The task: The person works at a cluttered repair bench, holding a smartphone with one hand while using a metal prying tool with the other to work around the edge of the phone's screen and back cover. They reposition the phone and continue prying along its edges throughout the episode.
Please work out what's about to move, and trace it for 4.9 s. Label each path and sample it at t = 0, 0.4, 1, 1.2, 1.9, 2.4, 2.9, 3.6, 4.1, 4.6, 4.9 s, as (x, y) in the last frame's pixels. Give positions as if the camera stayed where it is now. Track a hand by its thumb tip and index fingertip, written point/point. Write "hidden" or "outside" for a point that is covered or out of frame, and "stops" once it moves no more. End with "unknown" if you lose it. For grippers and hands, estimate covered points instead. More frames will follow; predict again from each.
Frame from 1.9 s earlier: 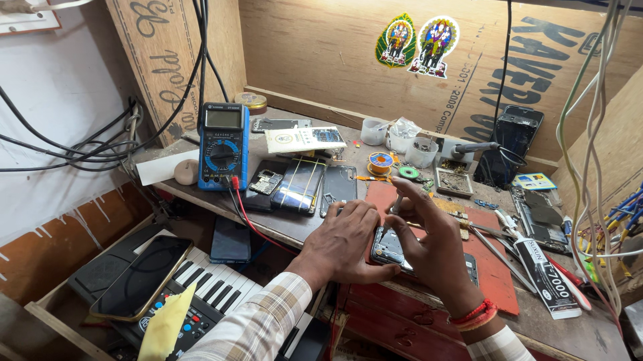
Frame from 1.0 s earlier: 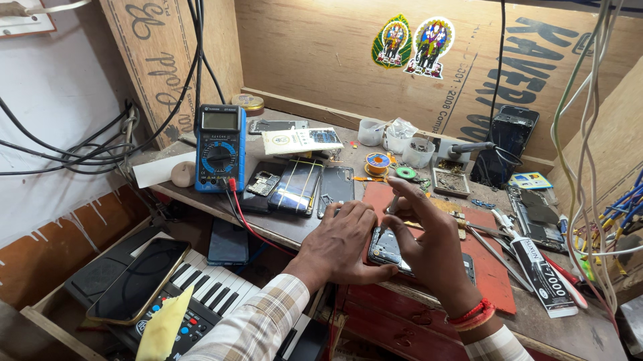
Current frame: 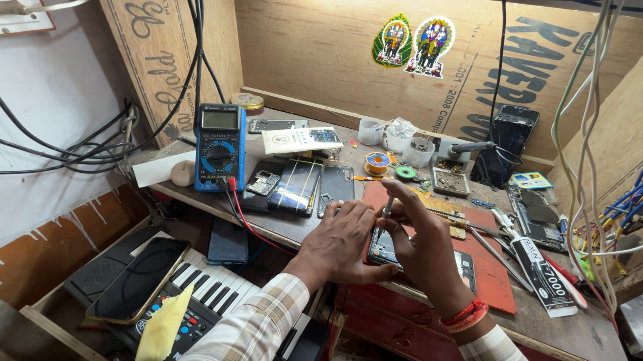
silver precision screwdriver: (387, 211) (389, 211) (464, 198) (502, 202) (470, 208) (474, 206) (472, 206) (478, 206) (442, 214) (423, 231) (421, 234)
right hand: (384, 221)/(385, 180) (382, 221)/(390, 180) (460, 201)/(494, 167) (497, 199)/(540, 166) (468, 210)/(494, 176) (474, 209)/(502, 175) (472, 209)/(497, 175) (479, 206)/(506, 174) (440, 219)/(465, 178) (424, 236)/(446, 195) (421, 240)/(443, 197)

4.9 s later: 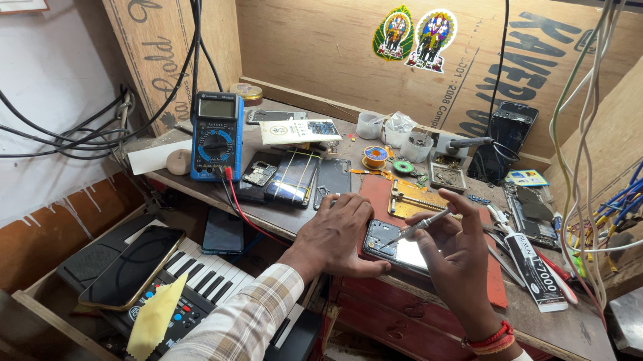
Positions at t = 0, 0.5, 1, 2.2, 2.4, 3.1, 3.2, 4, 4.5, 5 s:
silver precision screwdriver: (416, 228) (406, 228) (406, 228) (405, 228) (401, 226) (383, 221) stops
right hand: (416, 234)/(439, 192) (408, 236)/(427, 194) (408, 236)/(427, 194) (408, 235)/(425, 194) (402, 232)/(421, 186) (377, 233)/(385, 193) (374, 235)/(385, 191) stops

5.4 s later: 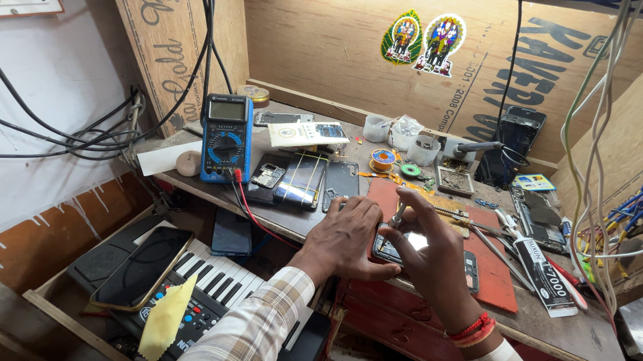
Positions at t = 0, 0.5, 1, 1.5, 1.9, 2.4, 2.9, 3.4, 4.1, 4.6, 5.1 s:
silver precision screwdriver: (396, 220) (393, 219) (386, 223) (467, 205) (483, 208) (479, 218) (482, 215) (466, 213) (471, 212) (475, 212) (481, 211)
right hand: (380, 232)/(400, 190) (378, 229)/(399, 187) (375, 234)/(391, 190) (465, 210)/(506, 176) (485, 214)/(514, 186) (502, 210)/(511, 193) (485, 212)/(510, 189) (474, 214)/(499, 201) (479, 214)/(510, 198) (484, 212)/(513, 197) (488, 213)/(521, 198)

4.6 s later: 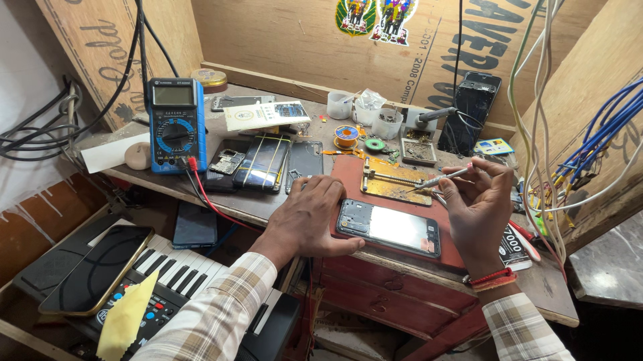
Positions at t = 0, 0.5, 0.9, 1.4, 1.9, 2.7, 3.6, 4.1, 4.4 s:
silver precision screwdriver: (438, 180) (443, 179) (436, 182) (394, 211) (392, 216) (389, 218) (386, 223) (385, 228) (384, 230)
right hand: (446, 180)/(472, 163) (450, 180)/(479, 163) (443, 184)/(476, 164) (399, 215)/(430, 189) (399, 221)/(430, 194) (397, 224)/(425, 199) (391, 230)/(417, 211) (390, 236)/(417, 221) (389, 238)/(417, 222)

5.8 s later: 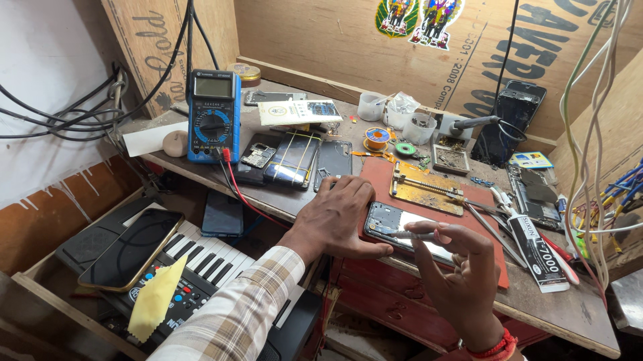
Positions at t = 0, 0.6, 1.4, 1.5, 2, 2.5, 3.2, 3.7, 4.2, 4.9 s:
silver precision screwdriver: (411, 236) (406, 228) (394, 213) (395, 212) (394, 207) (397, 206) (394, 207) (394, 205) (468, 174) (466, 184)
right hand: (414, 243)/(443, 230) (408, 234)/(434, 211) (392, 219)/(402, 182) (390, 218)/(405, 181) (388, 216)/(400, 176) (388, 214)/(408, 173) (392, 215)/(401, 177) (391, 214)/(401, 176) (461, 177)/(502, 141) (472, 183)/(498, 150)

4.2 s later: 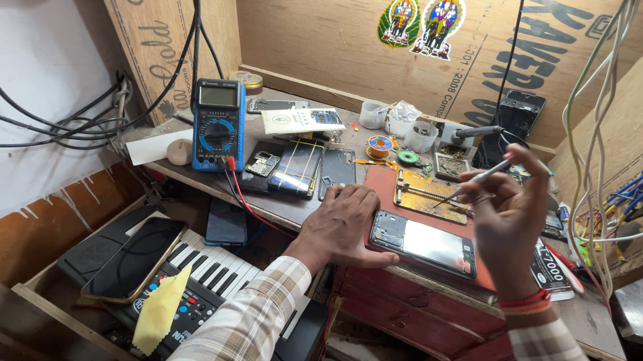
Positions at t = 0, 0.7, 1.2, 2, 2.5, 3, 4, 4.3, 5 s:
silver precision screwdriver: (472, 183) (469, 192) (467, 192) (427, 209) stops
right hand: (465, 185)/(506, 150) (475, 191)/(501, 158) (474, 192)/(496, 158) (434, 205)/(455, 173) (430, 206)/(449, 175) (428, 208)/(447, 175) (423, 210)/(445, 174) (425, 208)/(450, 173) (427, 207)/(452, 175)

